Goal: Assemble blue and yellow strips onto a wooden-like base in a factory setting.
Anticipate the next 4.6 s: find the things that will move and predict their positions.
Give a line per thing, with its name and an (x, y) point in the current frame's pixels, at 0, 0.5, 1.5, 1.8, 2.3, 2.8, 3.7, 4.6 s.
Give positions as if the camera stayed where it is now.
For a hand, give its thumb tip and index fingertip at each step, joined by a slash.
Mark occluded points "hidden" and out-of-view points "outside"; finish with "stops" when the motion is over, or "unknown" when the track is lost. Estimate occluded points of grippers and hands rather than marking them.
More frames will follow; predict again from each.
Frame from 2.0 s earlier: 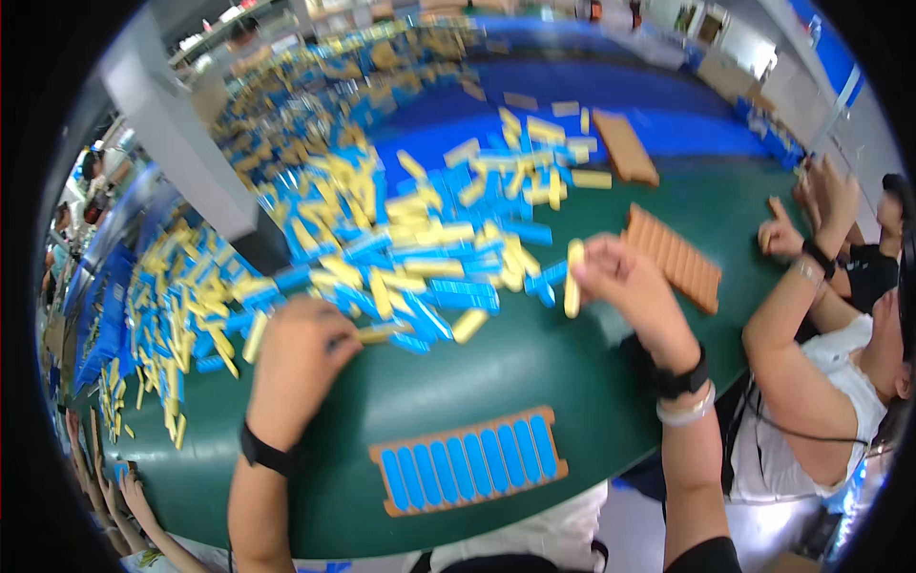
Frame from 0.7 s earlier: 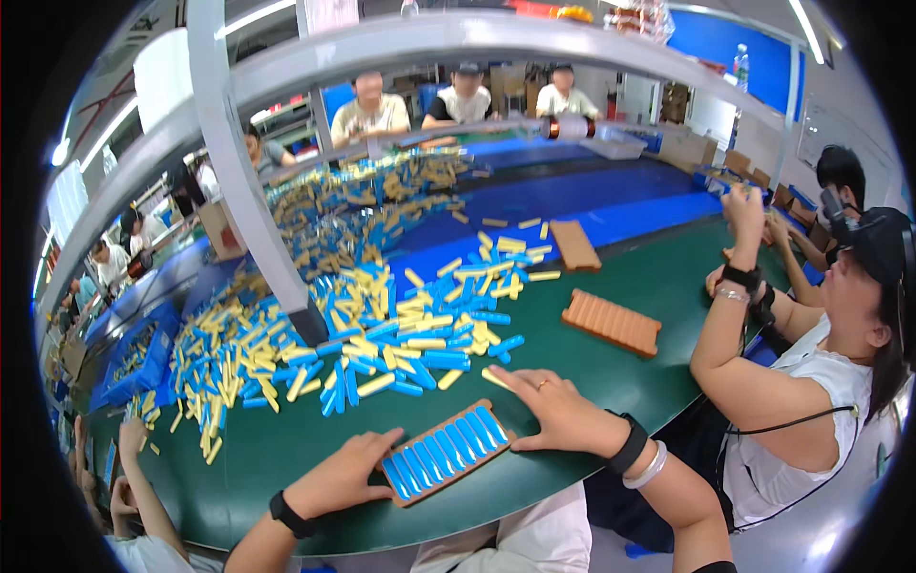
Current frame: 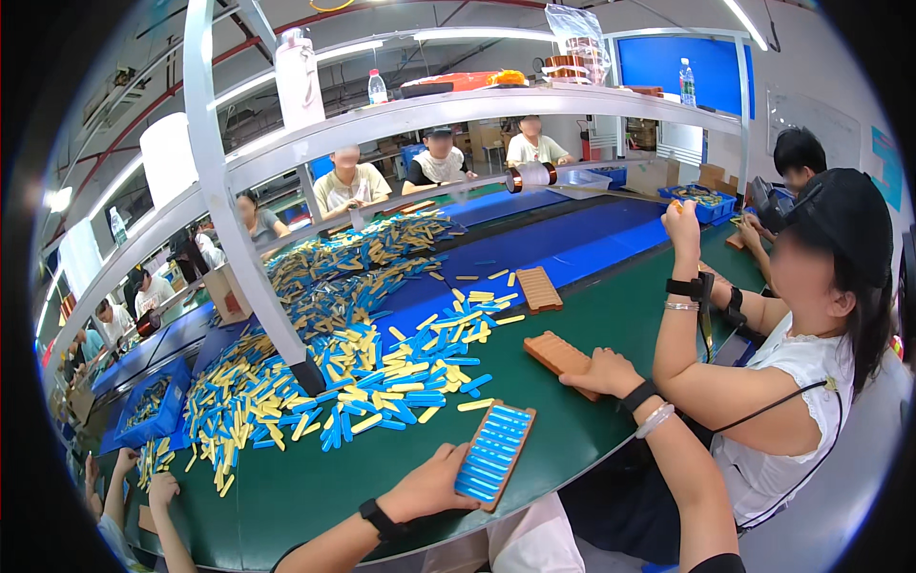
brown grooved tray with blue strips: (494, 454) (580, 372) (646, 328) stops
brown grooved tray: (567, 364) (576, 442) (398, 473) (404, 474) (404, 475) (404, 476) (407, 475) (418, 465)
handful of blue and yellow strips: hidden hidden hidden (436, 355) (418, 332) (409, 353) (419, 368) (341, 458)
left hand: (479, 506)/(471, 447) (580, 417)/(561, 373) (429, 384)/(415, 359) (430, 373)/(425, 359) (412, 349)/(406, 353) (412, 360)/(421, 362) (423, 365)/(429, 362) (347, 469)/(353, 465)
right hand: (568, 385)/(600, 362) (590, 494)/(620, 442) (430, 497)/(421, 446) (436, 497)/(426, 446) (436, 498)/(425, 447) (436, 497)/(426, 447) (438, 493)/(423, 444) (348, 436)/(357, 441)

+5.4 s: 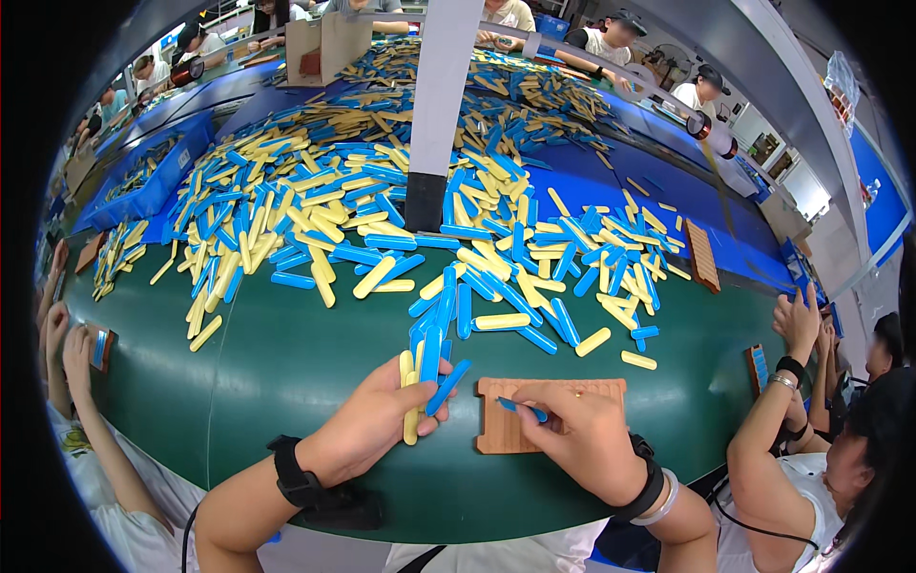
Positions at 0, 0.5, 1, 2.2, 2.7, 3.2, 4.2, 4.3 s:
handful of blue and yellow strips: (426, 378) (415, 364) (433, 368) (431, 392) (458, 417) (456, 406) (473, 435) (472, 434)
blue strip: (522, 410) (504, 428) (496, 410) (506, 408) stops
blue strip: hidden hidden hidden hidden (490, 438) (541, 424) (536, 410) (536, 410)
left hand: (436, 385)/(449, 369) (429, 378)/(439, 361) (441, 388)/(452, 372) (447, 398)/(446, 388) (477, 433)/(478, 418) (463, 431)/(468, 425) (478, 453)/(481, 438) (476, 452)/(480, 436)
right hand: (523, 416)/(525, 401) (499, 449)/(519, 442) (498, 439)/(520, 433) (526, 452)/(520, 427) (501, 429)/(498, 416) (535, 458)/(542, 435) (540, 389)/(550, 386) (548, 381)/(558, 379)

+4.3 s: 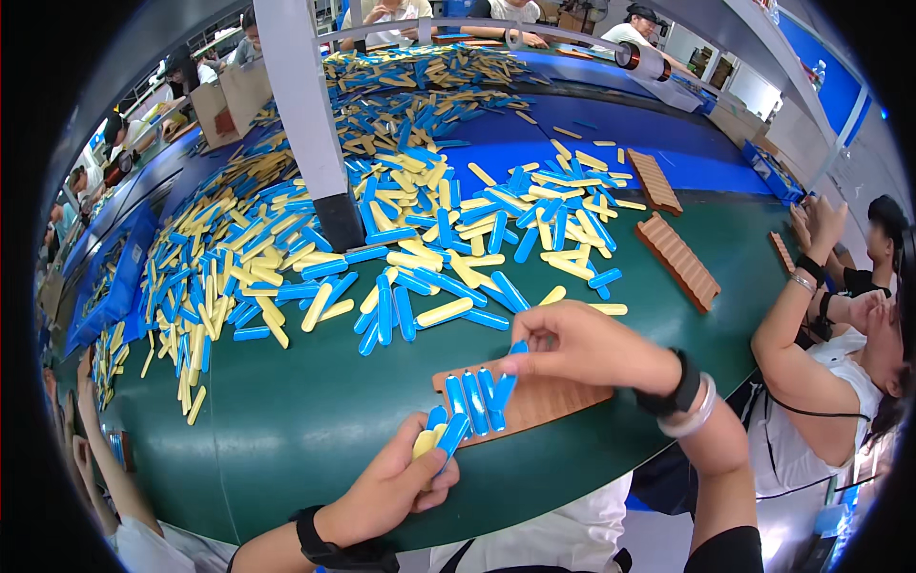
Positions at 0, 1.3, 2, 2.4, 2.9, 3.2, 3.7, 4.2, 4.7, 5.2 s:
handful of blue and yellow strips: (441, 434) (452, 452) (449, 471) (463, 451) (500, 419) (470, 408) (515, 454) (537, 475) (532, 452) (527, 454)
blue and yellow strip: hidden hidden (496, 438) (547, 397) (526, 379) (534, 385) stops
blue strip: hidden hidden hidden hidden hidden hidden (542, 443) (554, 399) (553, 378) (553, 378)
blue and yellow strip: hidden hidden hidden hidden hidden hidden hidden hidden (538, 448) (565, 385)
left hand: (447, 451)/(451, 434) (464, 458)/(471, 448) (457, 482)/(467, 470) (473, 458)/(489, 459) (509, 424)/(517, 419) (477, 405)/(482, 398) (530, 457)/(542, 465) (551, 475)/(576, 463) (544, 459)/(571, 458) (529, 449)/(557, 454)
right hand: (502, 362)/(519, 355) (556, 444)/(536, 399) (502, 436)/(501, 426) (557, 431)/(567, 403) (542, 416)/(541, 381) (546, 412)/(547, 394) (546, 462)/(527, 440) (547, 394)/(525, 342) (546, 450)/(535, 446) (569, 425)/(575, 410)

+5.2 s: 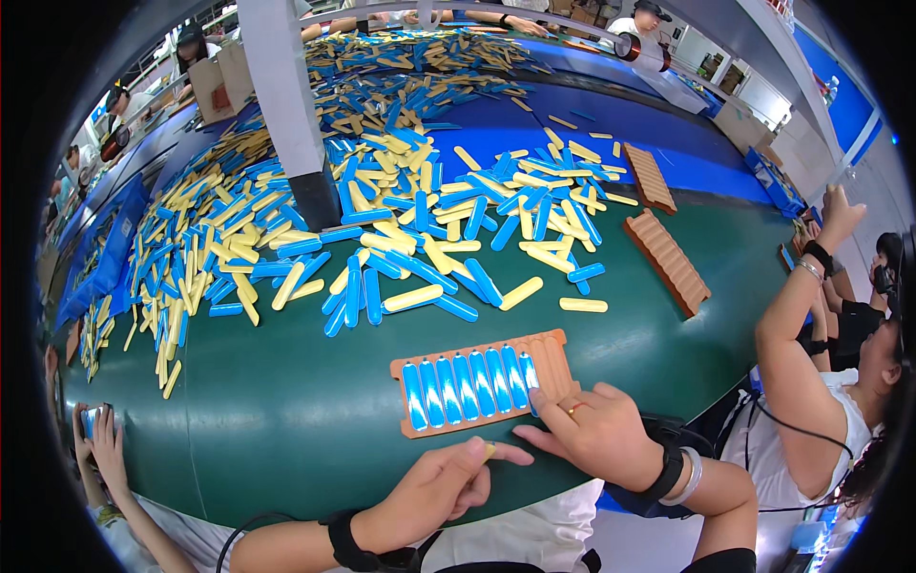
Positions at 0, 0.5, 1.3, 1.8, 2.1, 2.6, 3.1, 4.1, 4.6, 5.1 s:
brown grooved tray: (484, 382) (484, 382) (484, 382) (484, 382) (484, 382) (484, 382) (509, 402) (647, 301) stops
brown grooved tray: (667, 262) (667, 262) (667, 262) (667, 262) (667, 262) (667, 262) (667, 262) (667, 262) (659, 241) (542, 334)
handful of blue and yellow strips: (485, 451) (504, 466) (496, 488) (475, 450) hidden hidden hidden hidden hidden hidden
blue and yellow strip: hidden (508, 465) (543, 366) (542, 375) (541, 364) (541, 364) (541, 364) hidden hidden hidden
blue and yellow strip: hidden hidden hidden hidden (522, 400) (556, 367) (579, 410) hidden hidden hidden
left hand: (485, 446)/(518, 453) (504, 484)/(524, 475) (506, 505)/(524, 458) (482, 465)/(504, 437) (507, 499)/(518, 455) (514, 521)/(532, 508) (509, 510)/(527, 503) (503, 503)/(516, 502) (509, 510)/(526, 503) (508, 510)/(524, 505)
right hand: (533, 423)/(540, 408) (497, 480)/(507, 462) (536, 357)/(553, 322) (532, 388)/(532, 357) (537, 396)/(540, 390) (575, 380)/(566, 362) (567, 443)/(560, 363) (684, 287)/(706, 262) (649, 268)/(674, 246) (577, 389)/(571, 300)

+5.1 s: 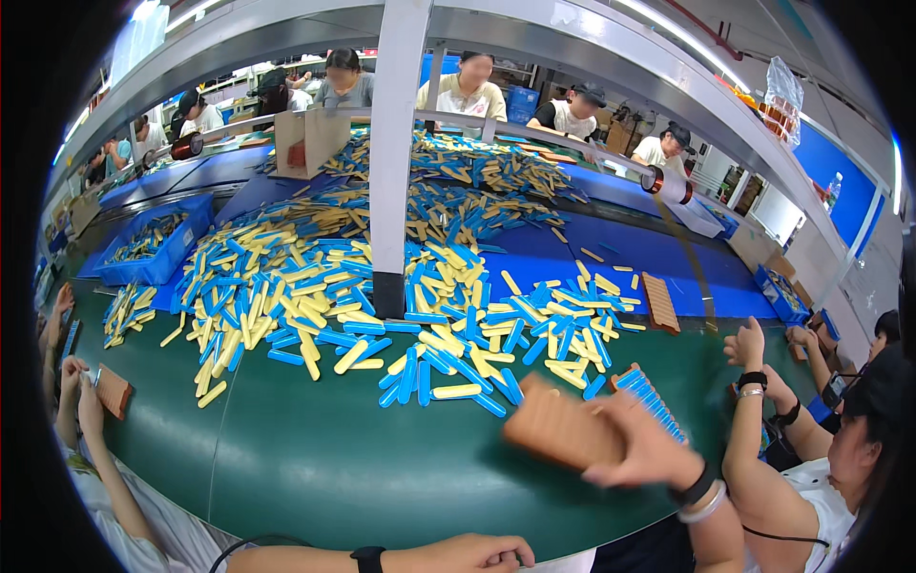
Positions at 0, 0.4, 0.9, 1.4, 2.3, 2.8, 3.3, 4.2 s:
brown grooved tray: (568, 428) (448, 481) (449, 482) (444, 483) (445, 480) (485, 459) (512, 455) (512, 455)
handful of blue and yellow strips: hidden hidden hidden hidden (466, 320) (481, 297) (536, 413) (512, 489)
left hand: (514, 567)/(527, 566) outside/(516, 567) (429, 379)/(418, 331) (480, 344)/(461, 317) (459, 329)/(448, 319) (493, 291)/(488, 295) (548, 412)/(551, 427) (527, 478)/(537, 480)
right hand: (587, 476)/(593, 406) (480, 516)/(464, 446) (469, 519)/(462, 449) (461, 517)/(455, 449) (464, 513)/(457, 446) (509, 488)/(500, 428) (570, 373)/(550, 378) (569, 460)/(566, 424)

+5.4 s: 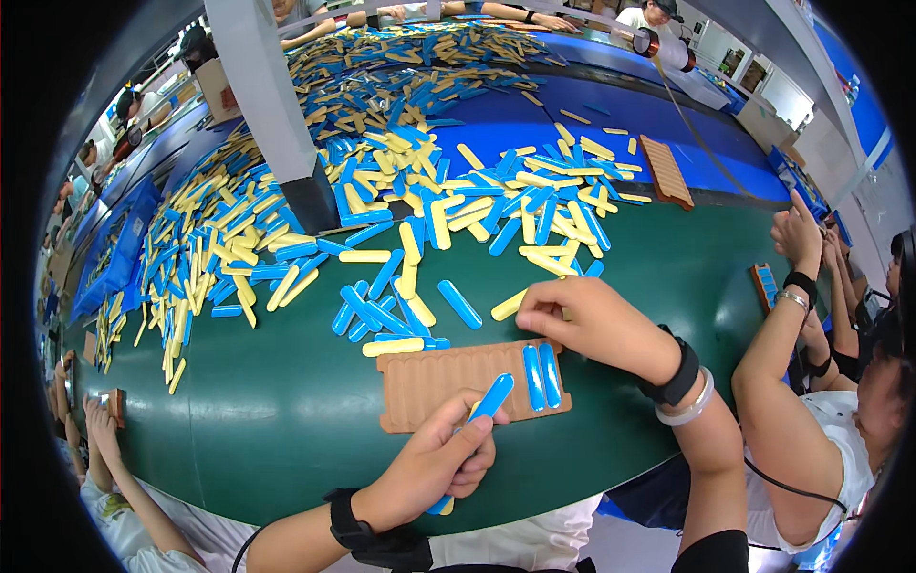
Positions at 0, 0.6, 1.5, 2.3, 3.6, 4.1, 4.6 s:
handful of blue and yellow strips: (475, 427) (431, 425) (452, 413) (429, 402) (387, 425) (420, 409) (448, 416)
blue strip: hidden (521, 397) (514, 380) (514, 380) (514, 380) (514, 380) hidden
left hand: (489, 419)/(502, 422) (440, 430)/(443, 364) (468, 417)/(484, 417) (426, 380)/(431, 360) (378, 378)/(389, 354) (438, 422)/(442, 341) (463, 415)/(446, 328)
right hand: (519, 346)/(529, 334) (521, 388)/(530, 340) (497, 377)/(495, 367) (511, 451)/(514, 411) (505, 426)/(494, 392) (464, 469)/(439, 454) (476, 403)/(487, 378)

